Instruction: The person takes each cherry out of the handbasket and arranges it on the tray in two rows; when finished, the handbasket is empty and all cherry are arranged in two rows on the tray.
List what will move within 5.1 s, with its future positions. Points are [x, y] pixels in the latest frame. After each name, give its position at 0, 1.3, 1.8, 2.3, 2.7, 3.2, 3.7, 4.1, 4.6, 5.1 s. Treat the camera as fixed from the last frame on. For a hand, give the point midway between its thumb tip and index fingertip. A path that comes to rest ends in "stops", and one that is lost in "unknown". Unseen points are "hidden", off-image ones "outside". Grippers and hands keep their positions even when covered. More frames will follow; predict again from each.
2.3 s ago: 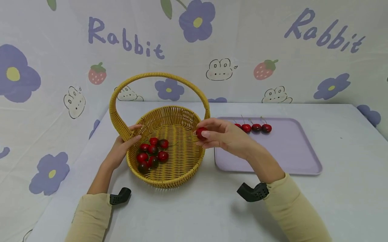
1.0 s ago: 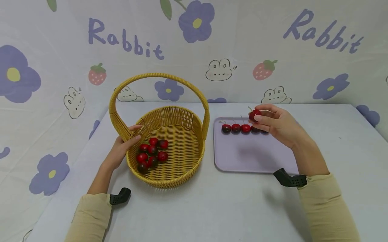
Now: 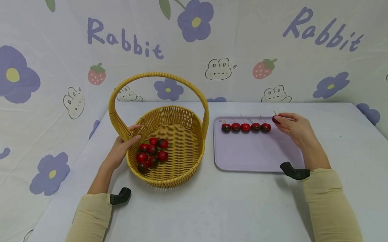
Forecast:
red cherry: [276, 120] [275, 127] stops
right hand: [271, 116] [271, 123] [272, 123] [273, 123] [273, 123] [274, 122] [285, 116] [282, 110] [269, 108] [249, 115]

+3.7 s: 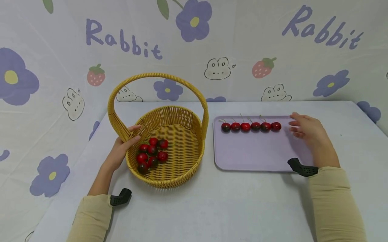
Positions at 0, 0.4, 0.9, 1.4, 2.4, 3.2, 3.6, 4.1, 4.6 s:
right hand: [285, 115] [282, 109] [269, 107] [248, 114] [197, 133] [174, 140] [171, 144] [169, 149] [168, 153]

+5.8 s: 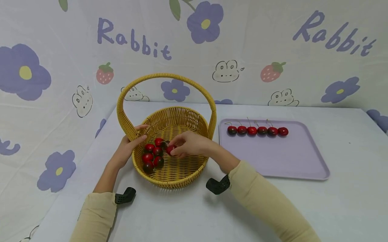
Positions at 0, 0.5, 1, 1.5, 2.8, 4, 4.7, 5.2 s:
red cherry: [172, 150] [182, 149] [198, 145] [220, 145] [287, 118] [298, 129] [293, 133] [293, 134]
right hand: [176, 148] [185, 146] [200, 142] [220, 143] [282, 116] [290, 127] [288, 129] [288, 130]

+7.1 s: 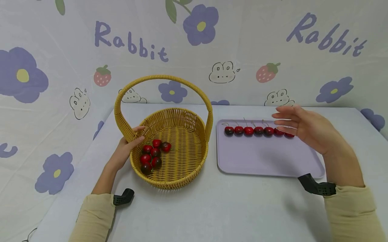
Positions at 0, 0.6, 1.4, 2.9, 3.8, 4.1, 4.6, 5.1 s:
red cherry: [156, 163] [156, 163] [156, 163] [156, 163] [156, 164] [157, 164] [157, 162] [162, 158]
right hand: [278, 112] [242, 129] [195, 139] [165, 152] [162, 158] [161, 159] [163, 159] [167, 154]

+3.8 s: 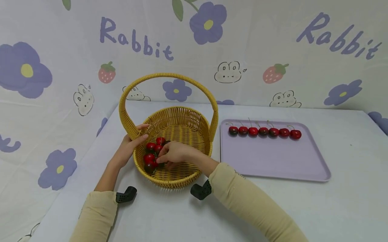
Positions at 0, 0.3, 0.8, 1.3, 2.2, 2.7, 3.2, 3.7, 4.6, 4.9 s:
red cherry: [159, 163] [160, 162] [160, 161] [165, 156] [180, 149] [196, 150] [234, 135] [237, 144] [236, 148] [236, 148]
right hand: [165, 157] [164, 158] [166, 158] [170, 153] [183, 146] [200, 147] [234, 133] [238, 141] [235, 145] [235, 144]

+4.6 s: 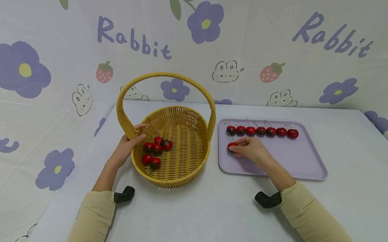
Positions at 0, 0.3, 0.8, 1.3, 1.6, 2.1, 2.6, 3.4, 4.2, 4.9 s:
right hand: [232, 144] [232, 144] [232, 143] [231, 142] [232, 143] [234, 141] [241, 132] [225, 136] [182, 143] [162, 150]

